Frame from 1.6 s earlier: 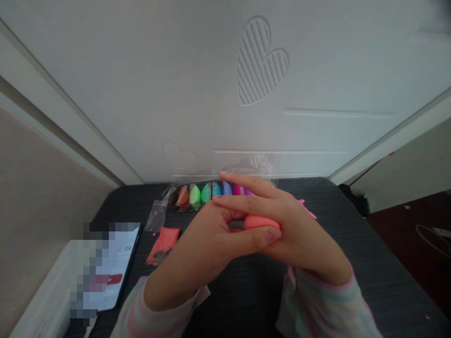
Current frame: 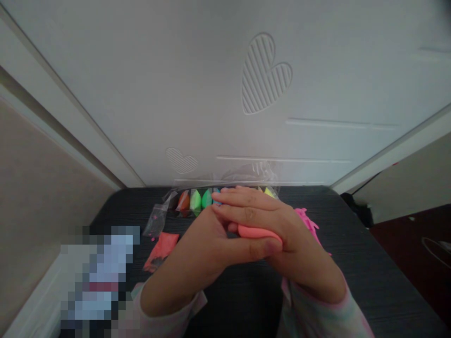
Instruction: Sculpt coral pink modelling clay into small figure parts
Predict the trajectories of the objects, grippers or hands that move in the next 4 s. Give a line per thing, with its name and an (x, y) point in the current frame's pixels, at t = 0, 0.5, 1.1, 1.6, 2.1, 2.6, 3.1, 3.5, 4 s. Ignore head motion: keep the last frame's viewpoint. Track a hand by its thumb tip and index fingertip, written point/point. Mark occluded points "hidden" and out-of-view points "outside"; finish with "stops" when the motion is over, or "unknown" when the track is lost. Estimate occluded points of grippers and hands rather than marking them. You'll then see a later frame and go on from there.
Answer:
coral pink clay lump: (259, 233) (237, 213) (240, 218) (264, 221) (259, 215) (281, 191) (248, 195) (238, 194) (228, 202)
left hand: (276, 244)/(279, 224) (254, 220)/(257, 220) (245, 219)/(254, 226) (271, 237)/(270, 251) (262, 232)/(267, 242) (249, 213)/(253, 215) (237, 207)/(250, 185) (244, 199)/(245, 179) (231, 198)/(227, 167)
right hand: (238, 227)/(209, 211) (245, 233)/(237, 179) (238, 234)/(228, 207) (272, 195)/(271, 197) (259, 217)/(256, 190) (332, 167)/(336, 157) (254, 198)/(257, 184) (246, 202)/(235, 182) (228, 219)/(217, 187)

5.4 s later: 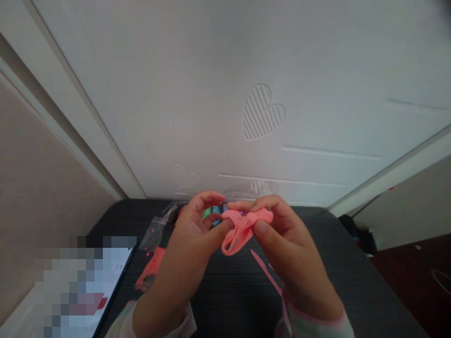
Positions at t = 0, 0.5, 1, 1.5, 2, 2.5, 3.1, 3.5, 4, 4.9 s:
coral pink clay lump: (243, 227) (250, 218) (253, 230) (238, 219) (246, 229) (238, 219) (235, 220) (220, 215) (194, 222) (230, 248)
left hand: (234, 215)/(222, 199) (252, 233)/(255, 207) (247, 234)/(250, 226) (239, 223)/(232, 213) (252, 238)/(247, 218) (232, 219)/(233, 215) (224, 217)/(232, 200) (219, 216)/(228, 192) (187, 192)/(199, 216) (283, 272)/(296, 246)
right hand: (250, 225)/(252, 214) (253, 221)/(271, 199) (263, 211)/(258, 214) (240, 225)/(237, 209) (252, 212)/(257, 215) (253, 212)/(250, 215) (248, 216)/(254, 215) (216, 235)/(218, 218) (197, 249)/(184, 238) (447, 309)/(375, 243)

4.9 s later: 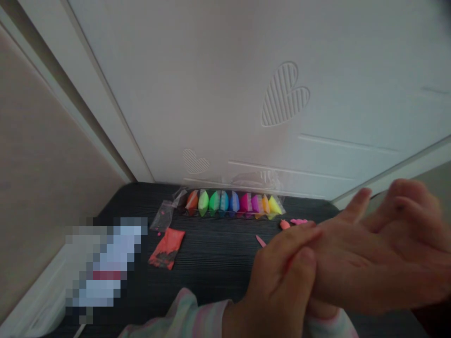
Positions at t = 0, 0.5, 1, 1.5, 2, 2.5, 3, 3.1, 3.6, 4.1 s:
coral pink clay lump: (254, 226) (279, 243) (261, 204) (248, 231) (223, 227) (235, 203) (203, 219) (211, 232) (261, 286) (239, 311)
left hand: (302, 251)/(314, 230) (272, 218)/(299, 217) (252, 197)/(266, 201) (251, 193)/(257, 185) (216, 183)/(235, 229) (245, 190)/(252, 180) (202, 178)/(214, 236) (214, 186)/(228, 225) (266, 293)/(252, 238) (248, 315)/(244, 278)
right hand: outside/(420, 221) (352, 237)/(312, 182) (378, 224)/(349, 196) (346, 230)/(331, 208) (347, 265)/(342, 237) unknown

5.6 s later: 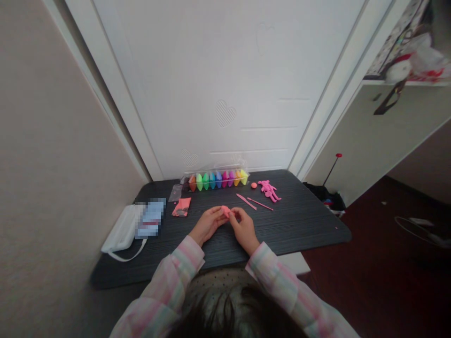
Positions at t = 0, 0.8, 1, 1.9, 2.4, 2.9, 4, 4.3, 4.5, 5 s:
coral pink clay lump: (225, 211) (228, 214) (227, 215) (226, 212) (224, 214) (226, 212) (218, 197) (221, 202) (219, 200) (222, 204)
right hand: (228, 213)/(228, 207) (227, 215)/(229, 213) (226, 216)/(230, 214) (227, 213)/(228, 210) (225, 214)/(225, 210) (229, 211)/(229, 206) (219, 199)/(215, 195) (223, 199)/(219, 201) (220, 203)/(217, 199) (221, 206)/(219, 203)

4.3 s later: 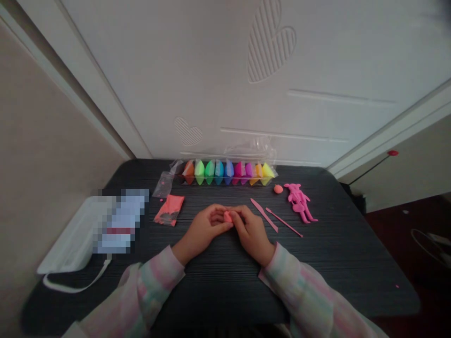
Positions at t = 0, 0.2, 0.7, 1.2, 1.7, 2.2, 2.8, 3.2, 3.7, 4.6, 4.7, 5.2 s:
plastic packet of coral clay: (169, 210) (169, 210) (173, 205) (176, 201) (213, 207) (223, 206) (223, 151) (233, 159) (234, 169) (231, 155) (227, 153) (218, 132)
left hand: (233, 226)/(229, 214) (229, 221)/(227, 214) (198, 209)/(197, 196) (178, 212)/(183, 209) (205, 208)/(203, 199) (215, 219)/(216, 217) (224, 162)/(223, 147) (229, 163)/(232, 157) (228, 168)/(231, 168) (228, 165)/(231, 172) (225, 162)/(229, 166) (219, 153)/(220, 147)
right hand: (232, 213)/(225, 213) (226, 222)/(223, 212) (226, 221)/(225, 215) (227, 219)/(224, 207) (225, 229)/(224, 217) (216, 230)/(222, 217) (231, 160)/(222, 157) (236, 155)/(230, 160) (235, 164)/(235, 171) (235, 162)/(231, 168) (233, 156)/(230, 161) (232, 151)/(223, 148)

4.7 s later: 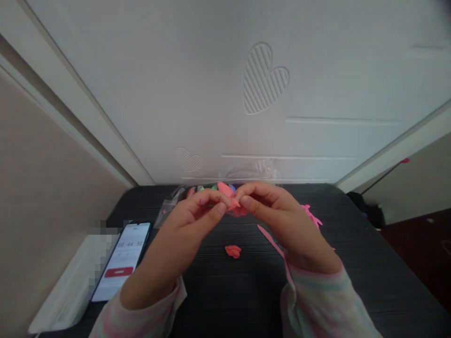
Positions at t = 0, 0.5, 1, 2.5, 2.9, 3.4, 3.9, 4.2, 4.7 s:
plastic packet of coral clay: (230, 199) (220, 173) (223, 175) (229, 171) (231, 173) (227, 169) (221, 176) (213, 174) (217, 183)
left hand: (228, 206)/(233, 210) (221, 194)/(222, 189) (217, 188)/(214, 185) (214, 186)/(213, 182) (214, 185)/(212, 181) (214, 188)/(213, 185) (212, 187)/(211, 192) (208, 184)/(204, 188) (219, 192)/(219, 187)
right hand: (237, 200)/(233, 207) (235, 189)/(225, 187) (231, 190)/(222, 186) (223, 191)/(223, 188) (222, 192)/(223, 188) (233, 191)/(231, 187) (225, 193)/(226, 189) (224, 201)/(230, 186) (226, 196)/(222, 195)

